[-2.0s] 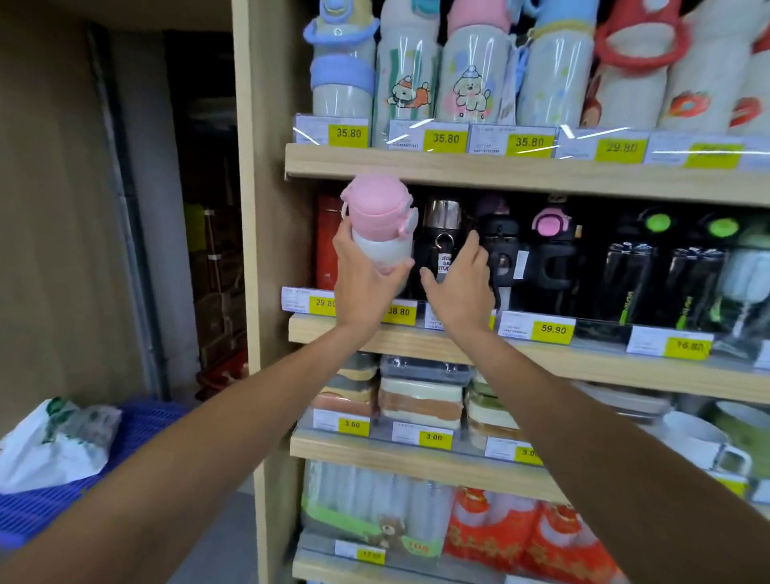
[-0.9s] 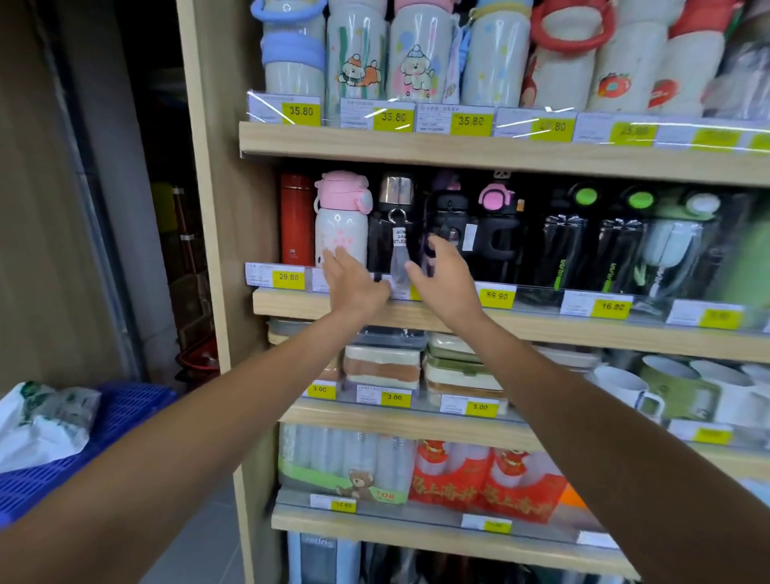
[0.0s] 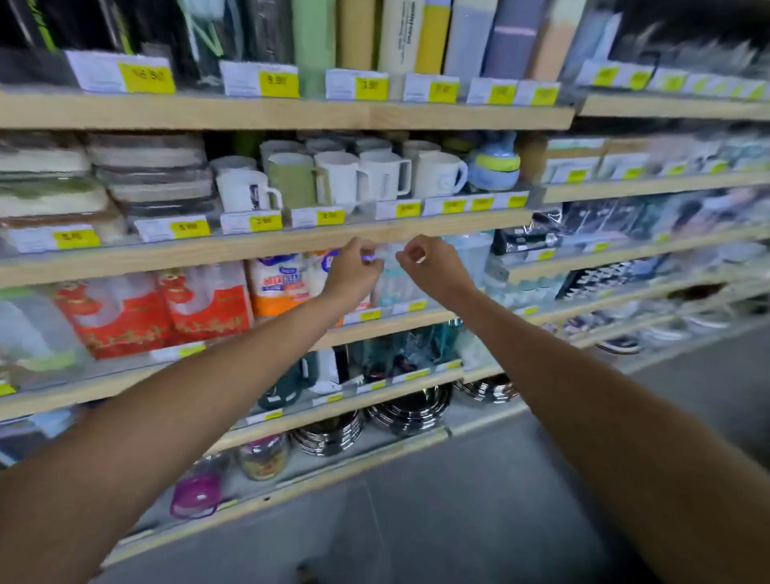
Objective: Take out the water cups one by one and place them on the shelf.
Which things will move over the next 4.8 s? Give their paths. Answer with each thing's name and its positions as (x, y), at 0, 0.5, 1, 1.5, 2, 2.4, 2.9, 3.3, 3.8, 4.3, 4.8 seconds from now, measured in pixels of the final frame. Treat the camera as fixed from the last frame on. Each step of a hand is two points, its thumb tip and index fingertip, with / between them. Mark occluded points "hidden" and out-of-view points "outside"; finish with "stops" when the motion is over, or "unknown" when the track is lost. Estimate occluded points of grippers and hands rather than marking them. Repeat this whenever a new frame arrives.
red thermos flask: hidden (641, 420) (641, 420) (641, 420) (641, 420) (641, 420) (649, 423) (658, 431) (671, 443) (724, 414) (670, 366)
left hand: (378, 260)/(373, 251) (550, 313)/(547, 310) (677, 359)/(674, 355) (751, 365)/(738, 355) (737, 372)/(727, 361) (683, 404)/(676, 394) (650, 421)/(659, 411) (652, 424)/(661, 426) (690, 428)/(677, 423) (717, 372)/(719, 388) (679, 336)/(672, 342)
right hand: (398, 255)/(408, 265) (575, 328)/(579, 337) (695, 365)/(688, 369) outside (758, 374)/(757, 378) (696, 407)/(696, 408) (655, 437)/(657, 438) (655, 444)/(657, 447) (673, 437)/(687, 437) (725, 390)/(725, 395) (682, 349)/(677, 347)

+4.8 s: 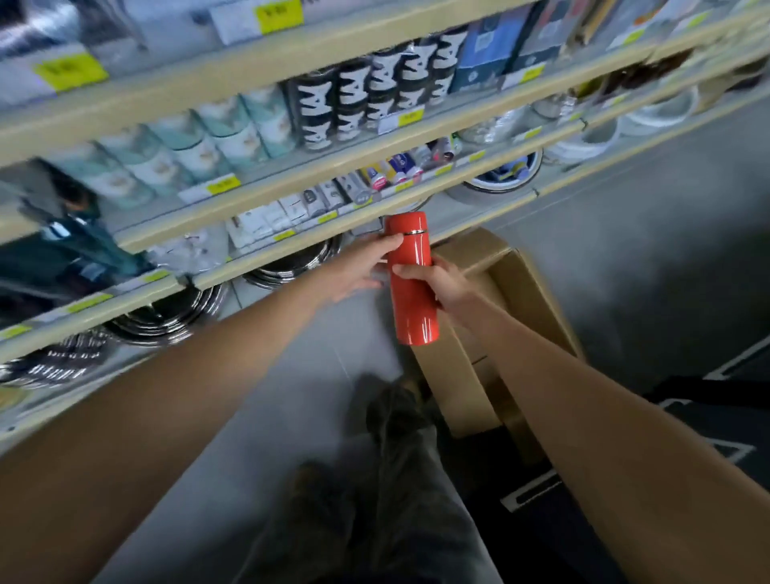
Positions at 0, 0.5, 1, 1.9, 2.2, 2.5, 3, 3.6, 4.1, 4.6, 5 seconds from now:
red thermos flask: (411, 278) (28, 408) outside hidden hidden hidden hidden hidden hidden hidden hidden
left hand: (404, 240)/(407, 244) outside outside unknown
right hand: (393, 274)/(403, 259) outside outside unknown

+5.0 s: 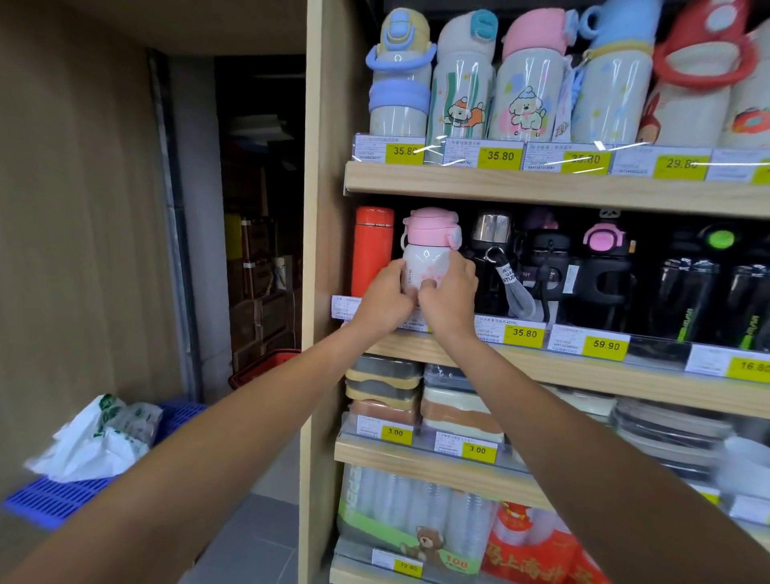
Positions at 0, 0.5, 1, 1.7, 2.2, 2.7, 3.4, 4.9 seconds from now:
left hand: (420, 285)/(417, 271) (425, 284)/(413, 267) (440, 283)/(407, 263) (452, 286)/(397, 247) (449, 287)/(397, 250) (422, 183)/(416, 161) (413, 111)/(365, 80) (447, 134)/(453, 131)
right hand: (431, 284)/(444, 255) (433, 281)/(440, 261) (447, 276)/(443, 261) (473, 277)/(511, 253) (468, 282)/(509, 251) (494, 205)/(490, 213) (420, 110)/(424, 91) (466, 113)/(468, 101)

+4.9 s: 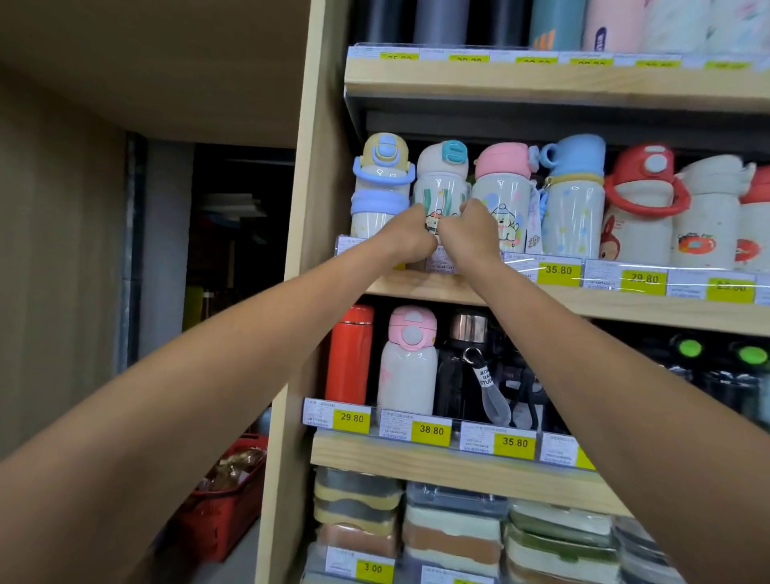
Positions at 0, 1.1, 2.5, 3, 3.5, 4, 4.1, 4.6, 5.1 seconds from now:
left hand: (428, 240)/(433, 236) (536, 214)/(488, 163) (528, 230)/(478, 183) (525, 224)/(476, 179) (521, 226)/(472, 178) (523, 227)/(480, 179) (526, 227)/(481, 180) (518, 229)/(480, 179) (519, 228)/(480, 179)
right hand: (447, 224)/(448, 214) (567, 226)/(598, 196) (536, 230)/(596, 197) (545, 232)/(600, 200) (549, 234)/(599, 197) (549, 226)/(591, 210) (554, 217)/(595, 202) (538, 154)/(582, 129) (550, 157)/(580, 137)

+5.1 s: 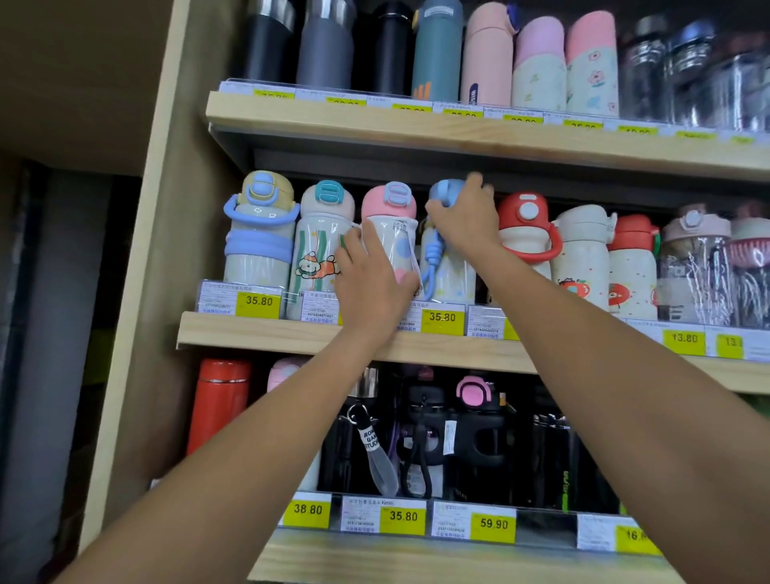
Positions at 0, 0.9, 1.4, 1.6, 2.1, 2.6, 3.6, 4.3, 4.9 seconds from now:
left hand: (406, 272)/(364, 222) (403, 270)/(365, 222) (399, 270)/(360, 222) (398, 267)/(366, 208) (544, 270)/(502, 213) (551, 273)/(498, 220) (544, 275)/(502, 232) (549, 273)/(502, 230) (548, 280)/(512, 229)
right hand: (435, 201)/(465, 183) (431, 224)/(469, 213) (443, 244)/(461, 234) (479, 255)/(476, 255) (602, 271)/(627, 246) (585, 229)/(602, 204) (588, 220)/(603, 210) (584, 219)/(600, 206) (613, 232)/(624, 221)

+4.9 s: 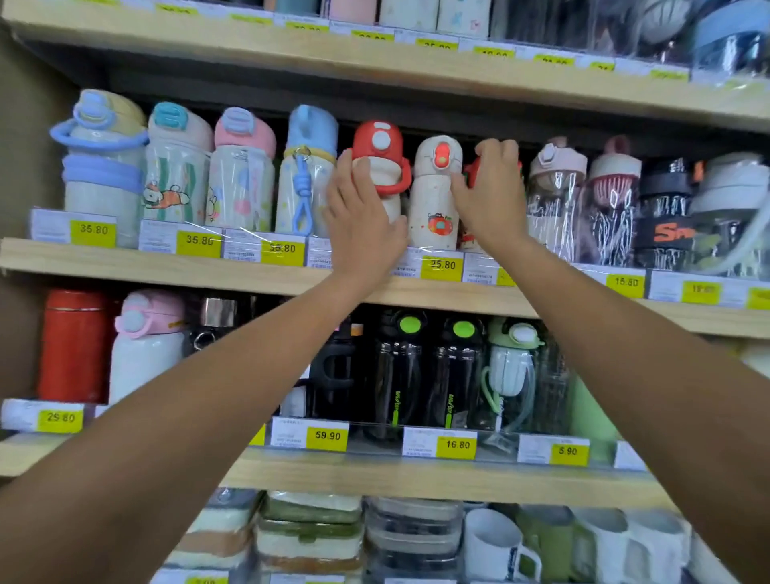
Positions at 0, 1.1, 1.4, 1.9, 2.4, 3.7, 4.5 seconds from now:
tomato bottle with red lid and green latch: (479, 205) (498, 201) (495, 201) (503, 201) (500, 199) (504, 197) (515, 199)
left hand: (398, 215)/(360, 161) (515, 229)/(485, 179) (515, 233)/(485, 170) (524, 227)/(488, 163) (517, 228)/(493, 162) (534, 226)/(495, 166) (545, 216)/(529, 169)
right hand: (460, 165)/(478, 155) (541, 182)/(577, 143) (529, 191)/(576, 133) (543, 187)/(580, 129) (539, 188)/(584, 130) (540, 196)/(588, 147) (567, 190)/(591, 157)

